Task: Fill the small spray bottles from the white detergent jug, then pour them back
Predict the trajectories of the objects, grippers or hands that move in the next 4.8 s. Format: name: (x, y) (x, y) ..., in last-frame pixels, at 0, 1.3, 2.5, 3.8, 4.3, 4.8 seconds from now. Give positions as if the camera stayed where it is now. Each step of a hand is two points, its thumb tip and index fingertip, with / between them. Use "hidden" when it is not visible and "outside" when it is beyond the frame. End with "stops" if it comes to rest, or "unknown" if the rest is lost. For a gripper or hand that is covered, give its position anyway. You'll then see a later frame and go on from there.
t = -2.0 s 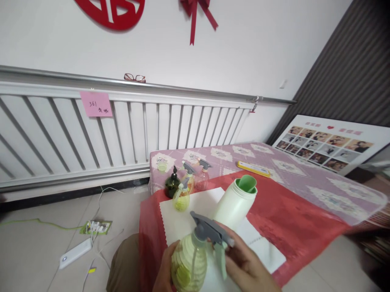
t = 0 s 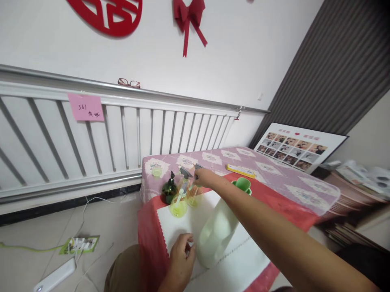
white detergent jug with green spout: (219, 227) (222, 225) (244, 207) (237, 214) stops
left hand: (191, 247)/(193, 238) (192, 248)/(193, 241) (195, 246)/(195, 246) (194, 247)/(195, 240) (212, 227)/(207, 234) (235, 186)/(235, 208)

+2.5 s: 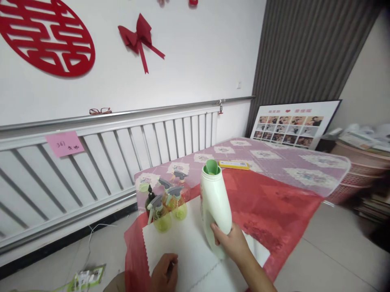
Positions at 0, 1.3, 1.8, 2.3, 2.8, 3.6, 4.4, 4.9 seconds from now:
yellow ribbed spray bottle with grey trigger head: (179, 207) (179, 207) (179, 207) (179, 207) (179, 207) (178, 207) (186, 246) (185, 245)
white detergent jug with green spout: (215, 208) (213, 216) stops
left hand: (176, 261)/(178, 260) (174, 262)/(177, 254) (180, 237)/(177, 245) (178, 191)/(183, 214) (181, 192)/(187, 210) (171, 238)/(171, 248) (189, 263)/(175, 230) (191, 262)/(176, 229)
right hand: (212, 223)/(220, 240) (216, 239)/(220, 232) (223, 254)/(223, 249) (230, 189)/(224, 213) (215, 191)/(214, 213) (174, 190)/(177, 190) (178, 234)/(182, 226) (178, 237)/(180, 227)

